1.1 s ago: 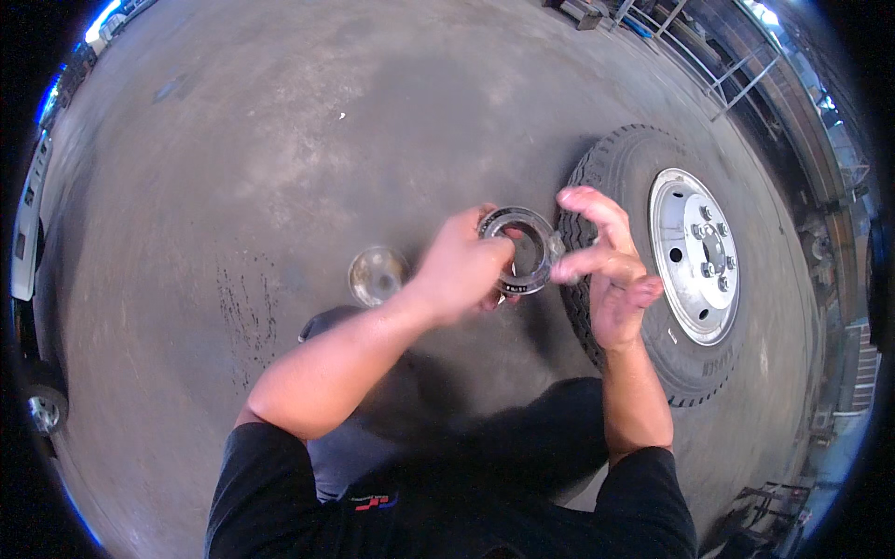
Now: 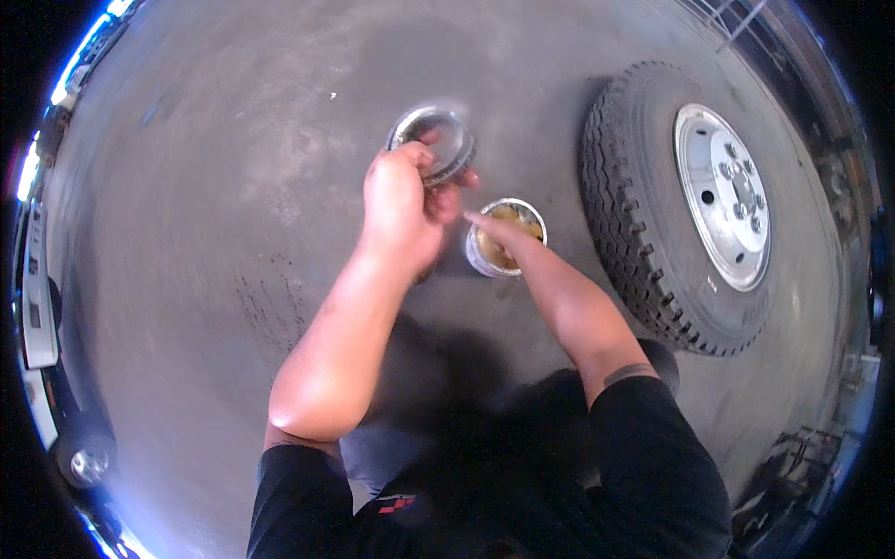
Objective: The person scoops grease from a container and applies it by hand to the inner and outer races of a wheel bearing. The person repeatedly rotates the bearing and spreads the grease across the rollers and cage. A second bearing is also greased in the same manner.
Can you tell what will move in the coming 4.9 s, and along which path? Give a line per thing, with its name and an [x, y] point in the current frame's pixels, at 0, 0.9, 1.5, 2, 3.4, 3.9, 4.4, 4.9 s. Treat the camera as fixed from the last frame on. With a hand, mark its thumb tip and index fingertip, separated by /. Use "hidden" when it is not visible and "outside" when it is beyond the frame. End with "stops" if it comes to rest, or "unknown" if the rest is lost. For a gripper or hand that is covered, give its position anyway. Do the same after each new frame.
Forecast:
steel tapered roller wheel bearing: [431, 145] [280, 110] [363, 133] [382, 135] [426, 149] [478, 156] [533, 193] [528, 194]
left hand: [424, 152]/[433, 133] [290, 114]/[308, 105] [365, 143]/[371, 126] [384, 147]/[384, 131] [444, 155]/[428, 143] [472, 167]/[484, 150] [514, 196]/[540, 199] [516, 197]/[536, 205]
right hand: [462, 230]/[477, 224] [468, 263]/[487, 219] [472, 247]/[494, 241] [457, 249]/[471, 243] [465, 266]/[480, 241] [607, 140]/[555, 128] [587, 258]/[570, 168] [600, 233]/[595, 144]

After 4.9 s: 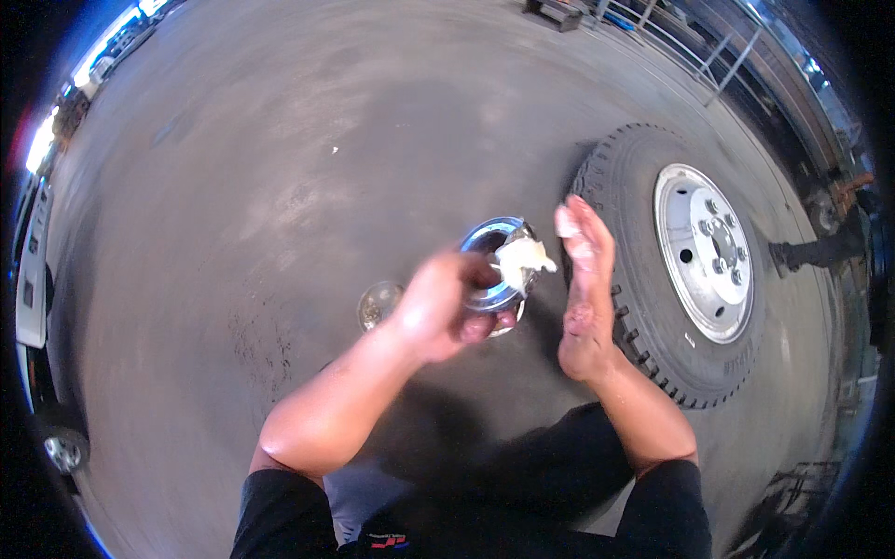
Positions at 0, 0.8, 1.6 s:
steel tapered roller wheel bearing: [496, 263] [537, 270] [525, 281]
left hand: [484, 265]/[504, 273] [521, 274]/[520, 266] [518, 286]/[530, 277]
right hand: [552, 302]/[555, 220] [640, 223]/[581, 193] [656, 230]/[551, 169]

